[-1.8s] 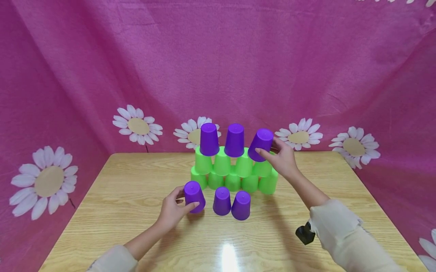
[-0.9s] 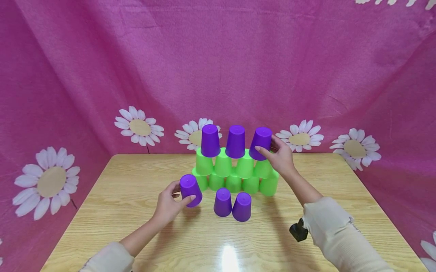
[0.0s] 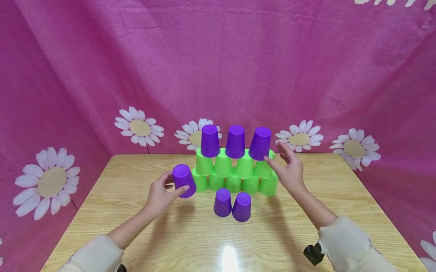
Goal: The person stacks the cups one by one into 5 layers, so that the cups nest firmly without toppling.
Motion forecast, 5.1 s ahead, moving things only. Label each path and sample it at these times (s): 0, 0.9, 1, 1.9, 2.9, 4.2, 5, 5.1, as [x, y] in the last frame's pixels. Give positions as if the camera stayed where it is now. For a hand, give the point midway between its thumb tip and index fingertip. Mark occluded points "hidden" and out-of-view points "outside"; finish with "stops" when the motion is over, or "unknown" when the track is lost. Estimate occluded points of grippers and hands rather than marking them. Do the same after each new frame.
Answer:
purple plastic cup: [184, 181] [178, 166] [178, 163] [183, 144] [200, 135] [209, 125] [214, 119] [214, 118]
purple plastic cup: [242, 207] [242, 207] [242, 207] [242, 207] [242, 207] [254, 182] [260, 165] [260, 162]
left hand: [187, 177] [181, 163] [181, 160] [185, 143] [203, 134] [211, 124] [215, 117] [216, 117]
right hand: [272, 149] [266, 174] [263, 178] [248, 193] [245, 202] [256, 178] [263, 162] [263, 159]

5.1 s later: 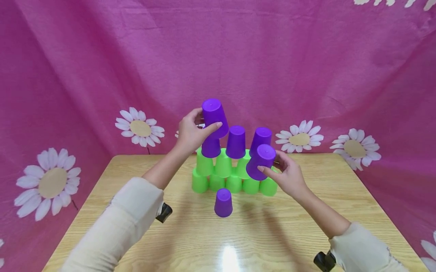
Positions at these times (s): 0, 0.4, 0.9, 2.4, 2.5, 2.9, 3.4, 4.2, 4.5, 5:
purple plastic cup: [215, 119] [218, 118] [220, 118] [224, 116] stops
purple plastic cup: [261, 162] [261, 151] [261, 134] [252, 116] stops
left hand: [217, 118] [219, 116] [221, 116] [226, 114] [226, 114] [226, 114] [214, 123] [202, 150] [204, 165] [216, 184]
right hand: [264, 159] [263, 149] [264, 132] [254, 112] [253, 112] [255, 114] [256, 118] stops

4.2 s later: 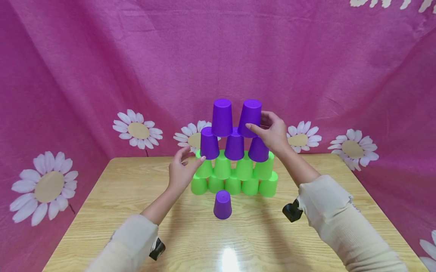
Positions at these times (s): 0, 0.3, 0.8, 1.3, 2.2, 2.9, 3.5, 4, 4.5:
purple plastic cup: [223, 205] [223, 205] [223, 205] [222, 205] [223, 205] [220, 203] [213, 193] [211, 183] [212, 174]
left hand: [201, 152] [203, 167] [215, 185] [223, 198] [226, 202] [222, 200] [216, 190] [213, 181] [214, 173]

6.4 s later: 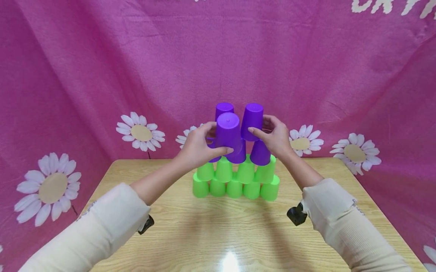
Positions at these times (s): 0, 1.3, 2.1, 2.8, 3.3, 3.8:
purple plastic cup: [228, 135] [241, 99] [241, 91] stops
left hand: [230, 139] [243, 104] [242, 96] [243, 94] [237, 92] [216, 105]
right hand: [256, 123] [255, 123] [256, 124] [256, 124] [256, 123] [271, 125]

